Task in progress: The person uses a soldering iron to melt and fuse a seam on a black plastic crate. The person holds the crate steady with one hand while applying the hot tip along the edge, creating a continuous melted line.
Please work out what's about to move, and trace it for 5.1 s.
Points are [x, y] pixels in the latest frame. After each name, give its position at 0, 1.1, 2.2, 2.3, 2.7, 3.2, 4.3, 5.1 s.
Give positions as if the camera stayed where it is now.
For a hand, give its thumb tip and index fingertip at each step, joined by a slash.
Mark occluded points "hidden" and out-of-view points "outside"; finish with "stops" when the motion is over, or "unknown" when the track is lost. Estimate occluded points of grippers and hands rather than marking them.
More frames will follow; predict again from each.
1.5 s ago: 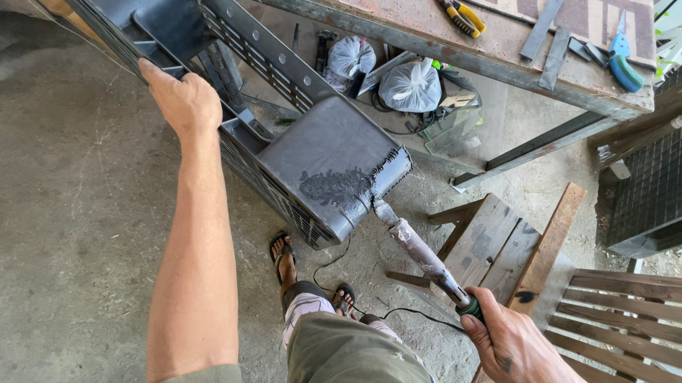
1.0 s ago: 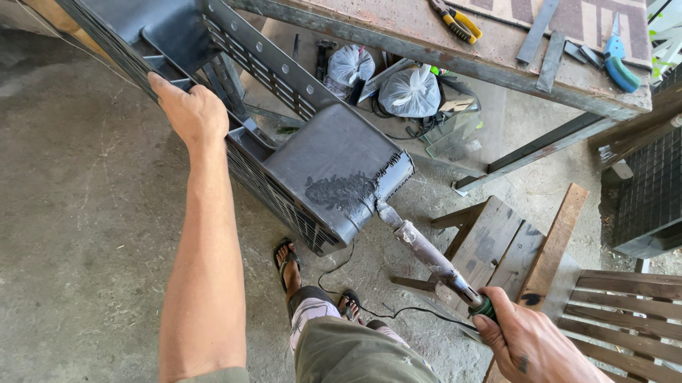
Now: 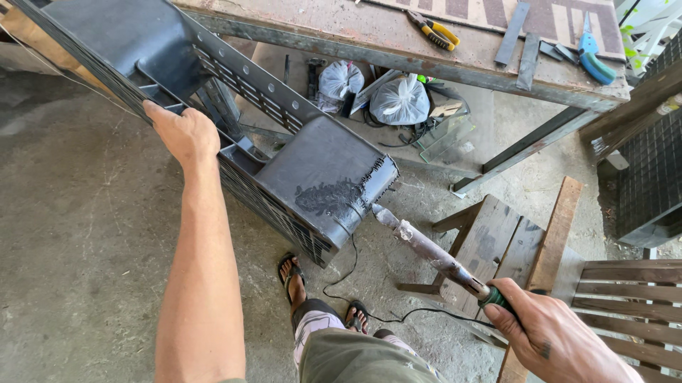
soldering iron with green handle: [452, 268] [451, 268] [447, 267] [446, 268] [429, 274] [438, 280] [467, 279] [463, 275]
black plastic crate: [262, 178] [266, 178] [265, 178] [266, 178] [264, 173] [259, 167] [255, 164] [253, 167]
left hand: [183, 116]/[146, 103] [184, 115]/[145, 102] [184, 115]/[146, 104] [184, 114]/[146, 103] [183, 113]/[146, 104] [177, 108]/[139, 99] stops
right hand: [488, 306]/[500, 308] [482, 307]/[496, 308] [478, 309]/[496, 311] [480, 313]/[494, 311] [479, 335]/[470, 298] [525, 358]/[518, 359] [586, 374]/[599, 354] [595, 340]/[581, 348]

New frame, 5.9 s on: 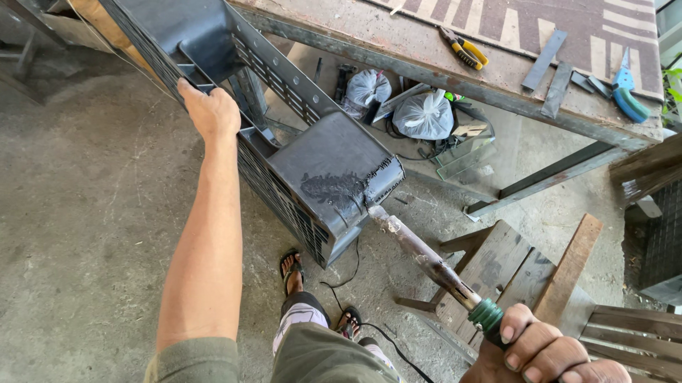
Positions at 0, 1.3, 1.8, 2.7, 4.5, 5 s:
soldering iron with green handle: [454, 284] [448, 283] [448, 284] [442, 286] [443, 291] [471, 275]
black plastic crate: [274, 161] [272, 161] [270, 163] [267, 163] [248, 160] [272, 160]
left hand: [211, 93]/[179, 79] [210, 93]/[177, 79] [211, 94]/[177, 80] [209, 96]/[176, 81] [260, 67]/[247, 48] [210, 93]/[182, 82]
right hand: [596, 379]/[565, 377] [574, 367]/[551, 374] [576, 365]/[548, 374] [570, 370]/[546, 373] [529, 372]/[536, 364] [622, 367]/[589, 365]

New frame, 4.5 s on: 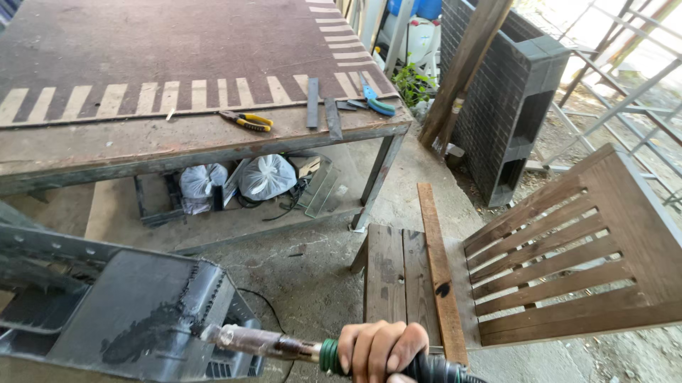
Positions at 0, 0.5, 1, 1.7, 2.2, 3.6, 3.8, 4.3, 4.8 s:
soldering iron with green handle: [300, 350] [335, 303] [330, 306] [312, 321] [343, 307] [347, 288] [348, 290] [330, 301] [333, 312]
black plastic crate: [80, 319] [118, 297] [126, 296] [124, 297] [126, 297] [131, 297] [134, 296] [128, 298] [126, 299]
left hand: [35, 217]/[5, 207] outside outside outside outside outside outside outside outside
right hand: [396, 372]/[399, 359] [455, 312]/[440, 323] [438, 314]/[429, 338] [415, 344]/[421, 357] [439, 306]/[444, 321] [457, 285]/[446, 300] [461, 283]/[448, 301] [440, 299]/[434, 319] [452, 317]/[439, 324]

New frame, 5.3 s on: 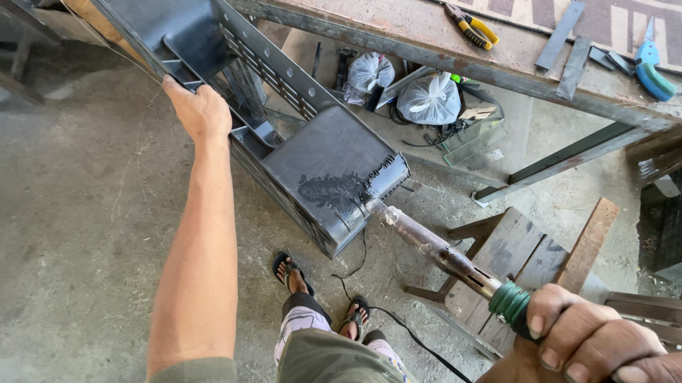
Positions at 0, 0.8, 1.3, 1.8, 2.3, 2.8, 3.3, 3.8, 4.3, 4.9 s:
soldering iron with green handle: [471, 276] [461, 273] [474, 278] [468, 275] [481, 281] [484, 255] [486, 273] [494, 272] [485, 277] [466, 265]
right hand: outside/[610, 380] [604, 381]/outside [629, 361]/[615, 380] [627, 382]/outside [656, 381]/[635, 374] [656, 331]/[653, 324] [646, 370]/[647, 362] [658, 354]/[626, 361] [657, 376]/[634, 370] outside/[602, 382]

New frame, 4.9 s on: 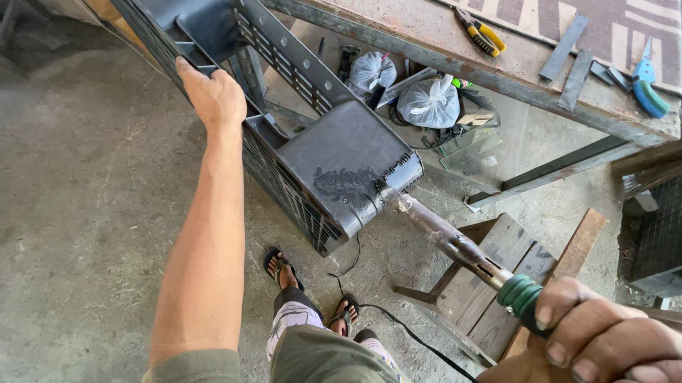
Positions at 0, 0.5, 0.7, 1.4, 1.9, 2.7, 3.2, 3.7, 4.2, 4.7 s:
soldering iron with green handle: [482, 265] [499, 270] [489, 256] [497, 263] [496, 259] [455, 255] [455, 263] [453, 256] [451, 262] [457, 251]
left hand: [212, 76]/[178, 59] [213, 73]/[179, 56] [213, 74]/[178, 55] [215, 75]/[181, 57] [216, 76]/[180, 58] [221, 80]/[181, 61] [225, 81]/[183, 62] stops
right hand: outside/[614, 381] [667, 368]/[643, 372] [671, 366]/[648, 365] outside/[661, 367] outside/[662, 362] [630, 365]/[598, 371] [621, 374]/outside [631, 381]/outside outside [644, 376]/outside

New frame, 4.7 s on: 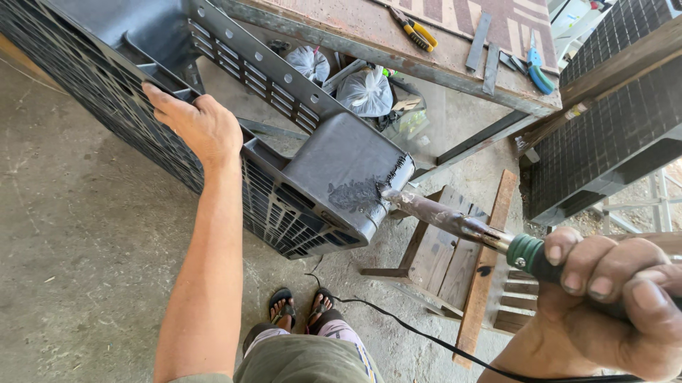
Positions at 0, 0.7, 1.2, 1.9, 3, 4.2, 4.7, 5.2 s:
soldering iron with green handle: [486, 235] [495, 237] [489, 235] [496, 241] [486, 240] [495, 240] [493, 234] [496, 223]
left hand: [197, 101]/[141, 86] [197, 102]/[143, 84] [196, 102]/[143, 85] [180, 104]/[129, 85] [176, 97]/[125, 80] stops
right hand: [649, 295]/[628, 308] [657, 285]/[632, 299] [640, 292]/[628, 292] [638, 288]/[629, 282] [621, 287]/[610, 301] [634, 275]/[618, 292] [630, 275]/[623, 281] [634, 274]/[621, 273]

